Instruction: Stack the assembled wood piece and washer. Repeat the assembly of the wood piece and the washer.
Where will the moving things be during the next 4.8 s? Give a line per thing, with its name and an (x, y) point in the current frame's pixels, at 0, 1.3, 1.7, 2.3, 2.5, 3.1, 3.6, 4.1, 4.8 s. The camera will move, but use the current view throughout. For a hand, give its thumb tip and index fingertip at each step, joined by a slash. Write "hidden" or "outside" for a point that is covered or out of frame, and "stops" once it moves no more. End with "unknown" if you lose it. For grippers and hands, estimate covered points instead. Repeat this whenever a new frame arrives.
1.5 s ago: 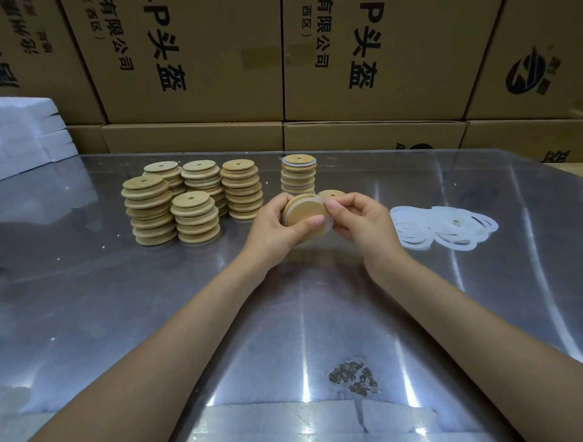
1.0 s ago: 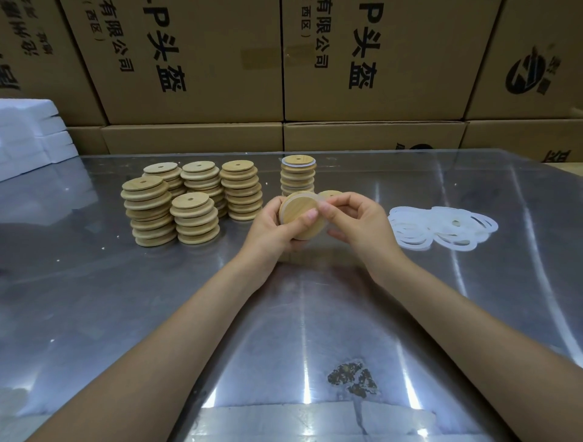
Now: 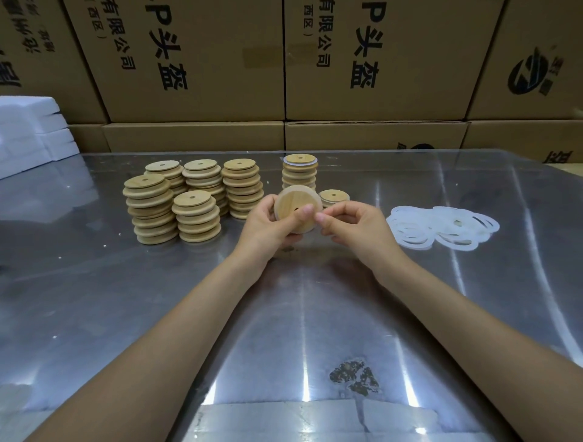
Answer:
round wooden lid: (298, 209) (340, 185) (334, 190) stops
white ring washer: (298, 208) (340, 184) (334, 190) stops
round wooden lid: (193, 200) (193, 200) (190, 198) (198, 194) (224, 201) (318, 225) (325, 235) (316, 233) (331, 224)
white ring washer: hidden hidden hidden hidden hidden hidden (380, 209) (316, 229) (336, 232)
left hand: (312, 205)/(299, 205) (260, 213)/(245, 176) (238, 217)/(207, 184) (210, 214)/(215, 193) (229, 207)/(242, 182) (310, 229)/(321, 217) (338, 248)/(336, 220) (330, 249)/(301, 197) (337, 254)/(323, 189)
right hand: (315, 214)/(319, 218) (327, 191)/(351, 179) (326, 191)/(346, 182) (328, 192)/(354, 177) (346, 196)/(356, 189) (380, 224)/(401, 216) (388, 202)/(391, 209) (318, 228)/(321, 231) (325, 221)/(331, 207)

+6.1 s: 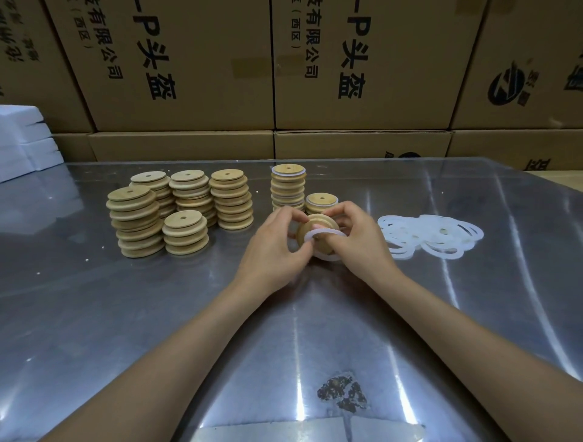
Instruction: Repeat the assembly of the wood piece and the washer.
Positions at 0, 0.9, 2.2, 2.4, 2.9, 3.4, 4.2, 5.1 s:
round wooden lid: (318, 234) (317, 234) (312, 227) (309, 223) (303, 241) (296, 229) (295, 227) (301, 228)
white ring washer: (325, 243) (317, 234) (312, 227) (309, 223) (304, 239) (296, 227) (295, 226) (302, 227)
left hand: (313, 239)/(308, 221) (304, 226)/(304, 220) (305, 240)/(300, 230) (302, 234)/(299, 226) (318, 256)/(313, 232) (313, 242)/(309, 218) (312, 237)/(305, 215) (320, 236)/(307, 222)
right hand: (309, 228)/(321, 217) (320, 218)/(322, 219) (328, 217)/(330, 223) (327, 210)/(327, 216) (308, 223)/(314, 226) (307, 219)/(316, 220) (314, 213)/(316, 217) (313, 214)/(315, 217)

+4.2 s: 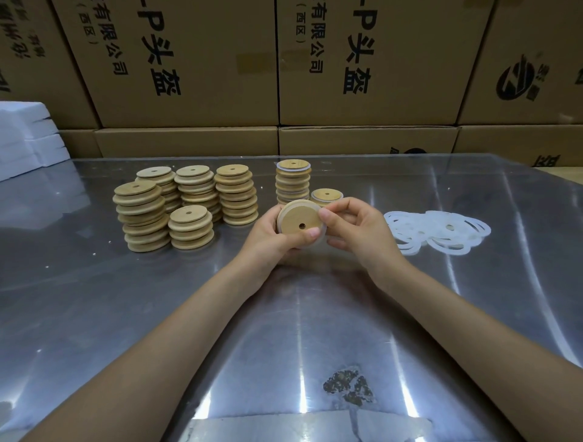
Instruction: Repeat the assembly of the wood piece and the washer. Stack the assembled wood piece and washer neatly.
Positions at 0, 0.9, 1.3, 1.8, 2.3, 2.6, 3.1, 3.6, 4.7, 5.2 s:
round wooden lid: (301, 222) (306, 223) (297, 219) (293, 224) (294, 225) (294, 224) (312, 220) (317, 215) (327, 187) (324, 188)
white ring washer: (301, 221) (307, 223) (297, 220) (294, 229) (295, 231) (295, 228) (312, 219) (317, 215) (327, 187) (324, 188)
left hand: (318, 232)/(310, 210) (326, 231)/(312, 217) (320, 233)/(297, 222) (315, 231)/(295, 223) (318, 234)/(294, 225) (325, 235)/(295, 225) (326, 234)/(317, 209) (323, 227)/(314, 202) (227, 222)/(200, 206) (227, 226)/(196, 210)
right hand: (319, 208)/(322, 212) (319, 209)/(320, 212) (315, 222)/(321, 221) (304, 228)/(303, 223) (305, 227)/(301, 224) (306, 226)/(303, 223) (326, 202)/(320, 206) (327, 199)/(319, 213) (317, 188)/(341, 176) (318, 188)/(339, 176)

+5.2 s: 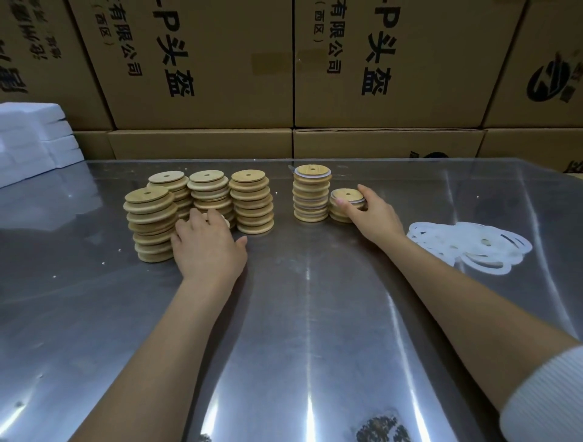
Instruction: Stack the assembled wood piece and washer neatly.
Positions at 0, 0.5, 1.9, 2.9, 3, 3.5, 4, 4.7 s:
round wooden lid: (211, 220) (244, 222) (344, 264) (349, 251) (349, 250) (346, 251) stops
white ring washer: hidden hidden (339, 258) (342, 245) stops
left hand: (242, 236)/(209, 218) (259, 225)/(249, 200) (361, 280)/(334, 211) (339, 240)/(328, 227) (337, 239)/(328, 233) (325, 231)/(325, 231) (328, 230)/(326, 230) (327, 242)/(324, 234)
right hand: (338, 195)/(360, 183) (359, 205)/(377, 193) (350, 228)/(347, 215) (343, 229)/(353, 221) (344, 228)/(352, 228) (351, 226)/(358, 235) (352, 225)/(357, 234) (353, 231)/(357, 236)

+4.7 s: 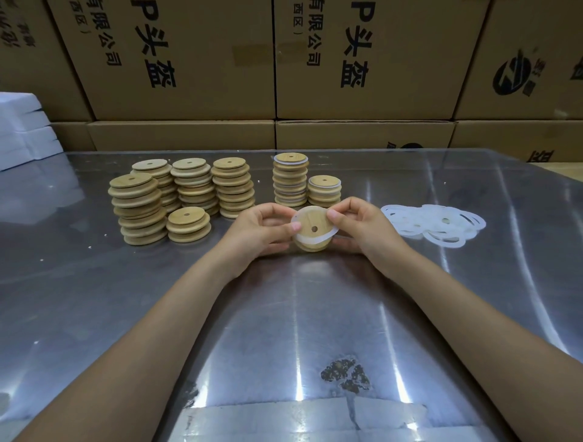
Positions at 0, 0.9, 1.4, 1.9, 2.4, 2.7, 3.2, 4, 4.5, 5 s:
round wooden lid: (313, 228) (308, 214) (311, 216) (303, 209) (304, 216) (297, 210) (298, 207) (297, 212) (297, 208) (314, 218)
white ring washer: (314, 225) (309, 217) (311, 215) (304, 209) (304, 216) (297, 209) (298, 206) (298, 214) (297, 210) (314, 218)
left hand: (302, 221)/(299, 214) (308, 227)/(301, 220) (326, 231)/(318, 208) (316, 223)/(311, 201) (320, 227)/(313, 208) (314, 217)/(305, 200) (313, 208)/(308, 197) (312, 222)/(304, 209) (311, 219)/(301, 207) (319, 241)/(306, 197)
right hand: (326, 212)/(329, 215) (326, 202)/(326, 206) (322, 201)/(325, 205) (320, 196)/(324, 199) (319, 200)/(325, 207) (314, 202)/(320, 206) (317, 196)/(318, 201) (310, 211)/(318, 209) (313, 206)/(315, 202) (332, 207)/(330, 208)

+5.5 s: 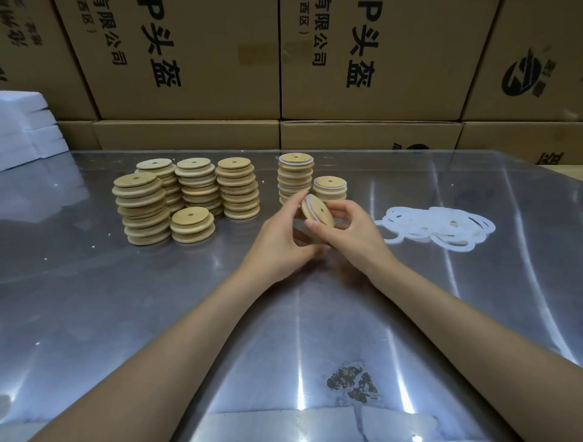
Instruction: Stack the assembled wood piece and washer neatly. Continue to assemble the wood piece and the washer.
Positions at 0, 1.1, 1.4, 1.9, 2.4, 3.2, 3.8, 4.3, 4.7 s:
round wooden lid: (317, 212) (329, 177) stops
white ring washer: (317, 211) (329, 177) stops
round wooden lid: (191, 219) (217, 215) (224, 214) (309, 229) (320, 242) (316, 240) (327, 228) stops
white ring washer: hidden hidden hidden hidden (358, 219) (314, 238) (325, 229) (320, 225) (322, 226)
left hand: (328, 246)/(311, 189) (249, 223)/(223, 205) (240, 223)/(235, 206) (324, 243)/(315, 200) (337, 257)/(320, 204) (337, 252)/(312, 200) (340, 242)/(323, 206) (314, 217)/(309, 214) (312, 215)/(308, 214)
right hand: (305, 221)/(323, 203) (322, 181)/(339, 168) (333, 179)/(351, 169) (353, 233)/(368, 222) (366, 212)/(362, 203) (321, 215)/(320, 202) (334, 213)/(326, 204) (329, 211)/(334, 213) (335, 209)/(337, 216)

